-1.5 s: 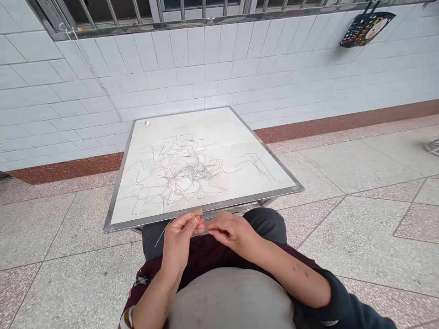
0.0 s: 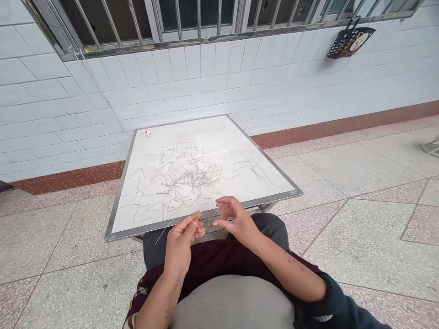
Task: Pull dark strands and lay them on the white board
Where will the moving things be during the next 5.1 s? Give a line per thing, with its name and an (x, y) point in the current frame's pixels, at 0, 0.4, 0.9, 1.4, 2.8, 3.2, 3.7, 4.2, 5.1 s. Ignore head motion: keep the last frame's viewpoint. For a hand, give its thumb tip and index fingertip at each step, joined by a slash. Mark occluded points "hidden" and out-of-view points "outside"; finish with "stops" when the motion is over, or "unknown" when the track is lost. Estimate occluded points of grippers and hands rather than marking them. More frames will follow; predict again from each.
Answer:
thin dark wire strand: (205, 228) (211, 225) (214, 223) (222, 193) hidden hidden hidden hidden hidden
thin dark wire strand: hidden hidden hidden hidden (250, 164) (248, 163) (230, 209) (213, 232) (198, 227)
left hand: (197, 221)/(199, 215) (205, 225)/(205, 216) (206, 218)/(207, 211) (211, 217)/(211, 213) (204, 206)/(206, 203) (205, 210)/(208, 209) (214, 200)/(216, 192) (198, 211)/(202, 203) (190, 214)/(190, 206)
right hand: (212, 222)/(216, 203) (220, 213)/(220, 213) (221, 214)/(222, 214) (226, 186)/(230, 188) (249, 165)/(248, 166) (248, 164)/(247, 166) (222, 183)/(222, 188) (200, 211)/(203, 218) (200, 226)/(200, 227)

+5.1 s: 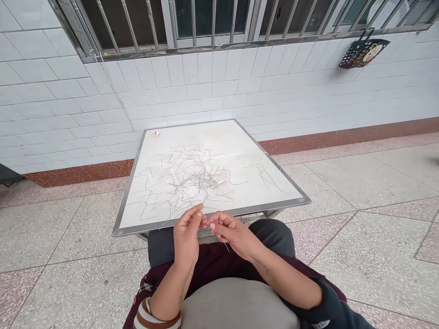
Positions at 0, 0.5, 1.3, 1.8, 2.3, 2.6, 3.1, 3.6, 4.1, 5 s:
thin dark wire strand: (209, 226) (207, 225) (213, 226) (212, 223) (214, 225) (216, 224) (218, 224) (230, 190) (234, 188) hidden
left hand: (201, 213)/(201, 206) (199, 214)/(200, 207) (213, 220)/(214, 215) (210, 216)/(210, 210) (211, 219)/(209, 211) (210, 219)/(207, 210) (212, 219)/(209, 210) (216, 218)/(213, 209) (221, 216)/(219, 213) (219, 212)/(216, 210)
right hand: (211, 225)/(211, 226) (211, 225)/(209, 226) (220, 230)/(217, 234) (218, 223)/(216, 225) (216, 223)/(216, 220) (221, 222)/(221, 216) (226, 218)/(224, 213) (230, 189)/(233, 190) (237, 190)/(235, 188) (263, 177)/(263, 179)

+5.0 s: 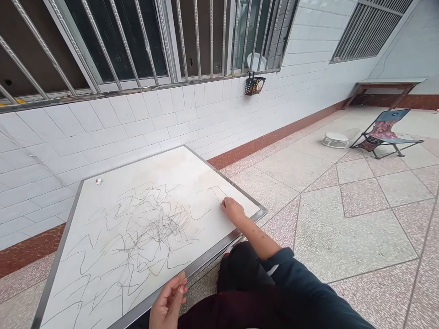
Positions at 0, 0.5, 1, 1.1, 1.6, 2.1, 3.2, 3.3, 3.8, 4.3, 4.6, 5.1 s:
thin dark wire strand: (222, 202) (219, 204) (205, 219) (199, 238) (175, 313) outside outside outside outside (174, 328) outside outside
left hand: (182, 284)/(182, 276) (184, 298)/(185, 286) (180, 296)/(181, 284) (176, 285)/(178, 274) (162, 299)/(165, 284) outside/(154, 323) (157, 326)/(164, 313) (160, 326)/(169, 313) (177, 327)/(187, 311) (158, 313)/(164, 297) (167, 315)/(171, 299) (168, 316)/(170, 294)
right hand: (223, 205)/(224, 206) (219, 206)/(217, 204) (205, 217)/(201, 213) (201, 239)/(195, 234) (182, 325)/(176, 308) outside outside outside outside (197, 324)/(190, 300) outside/(179, 328) outside

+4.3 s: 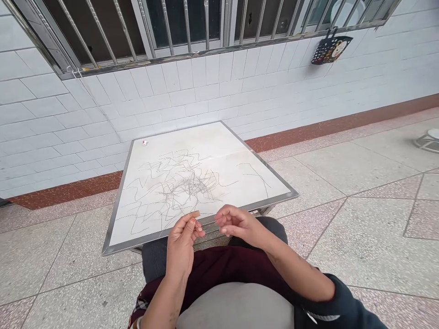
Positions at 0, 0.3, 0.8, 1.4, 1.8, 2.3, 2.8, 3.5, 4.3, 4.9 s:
thin dark wire strand: (204, 231) (206, 233) (207, 233) (212, 229) (212, 231) (213, 202) (220, 191) hidden hidden hidden
thin dark wire strand: (263, 180) (263, 180) (263, 180) (263, 180) (263, 180) (263, 180) (263, 180) (263, 178) (244, 186) (207, 248)
left hand: (195, 220)/(198, 215) (200, 223)/(202, 218) (201, 223)/(201, 215) (208, 228)/(202, 211) (209, 227)/(203, 212) (207, 224)/(202, 211) (208, 228)/(207, 220) (210, 225)/(209, 220) (210, 226)/(210, 221) (195, 223)/(197, 219)
right hand: (221, 231)/(217, 220) (213, 231)/(208, 230) (211, 234)/(210, 234) (215, 221)/(217, 222) (220, 218)/(221, 220) (222, 191)/(224, 193) (222, 186)/(224, 185) (264, 183)/(263, 185) (245, 184)/(244, 187) (201, 236)/(206, 240)

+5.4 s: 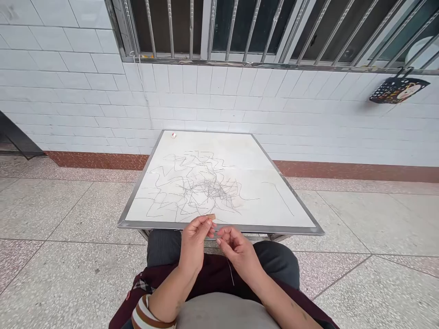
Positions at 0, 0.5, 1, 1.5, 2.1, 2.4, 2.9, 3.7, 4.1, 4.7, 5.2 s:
thin dark wire strand: (224, 249) (217, 242) (214, 237) (215, 237) (222, 238) (223, 234) (225, 234) (225, 230) (225, 227) (237, 224) (248, 217)
left hand: (210, 220)/(213, 218) (211, 223)/(212, 220) (210, 225)/(211, 223) (211, 228)/(212, 225) (213, 237)/(220, 238) (212, 226)/(213, 227) (215, 226)/(214, 227) (214, 227)/(214, 225) (214, 228)/(217, 227) (219, 223)/(217, 221) (203, 214)/(198, 202)
right hand: (217, 239)/(218, 238) (215, 239)/(215, 237) (215, 240)/(214, 238) (216, 242)/(214, 243) (215, 246)/(216, 251) (225, 238)/(217, 240) (227, 245)/(221, 240) (224, 234)/(220, 232) (221, 233)/(216, 229) (228, 225)/(225, 227) (240, 219)/(237, 222)

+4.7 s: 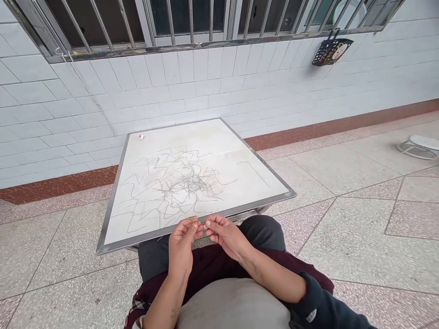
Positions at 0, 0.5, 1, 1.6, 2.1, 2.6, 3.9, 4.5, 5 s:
thin dark wire strand: (203, 226) (209, 216) (213, 211) (234, 183) (233, 187) hidden hidden hidden hidden
thin dark wire strand: (253, 168) (253, 168) (253, 168) (253, 168) (253, 168) (256, 169) (202, 232) (202, 232) (198, 234)
left hand: (198, 222)/(198, 220) (180, 218)/(175, 206) (182, 218)/(179, 206) (191, 229)/(191, 224) (190, 226)/(190, 223) (191, 223)/(191, 221) (197, 227)/(197, 219) (196, 226)/(195, 217) (196, 229)/(197, 223)
right hand: (207, 221)/(207, 223) (218, 211)/(217, 214) (220, 207)/(220, 211) (241, 177)/(238, 177) (237, 182)/(237, 188) (256, 166)/(259, 165) (204, 238)/(204, 235) (209, 236)/(203, 235) (207, 241)/(198, 244)

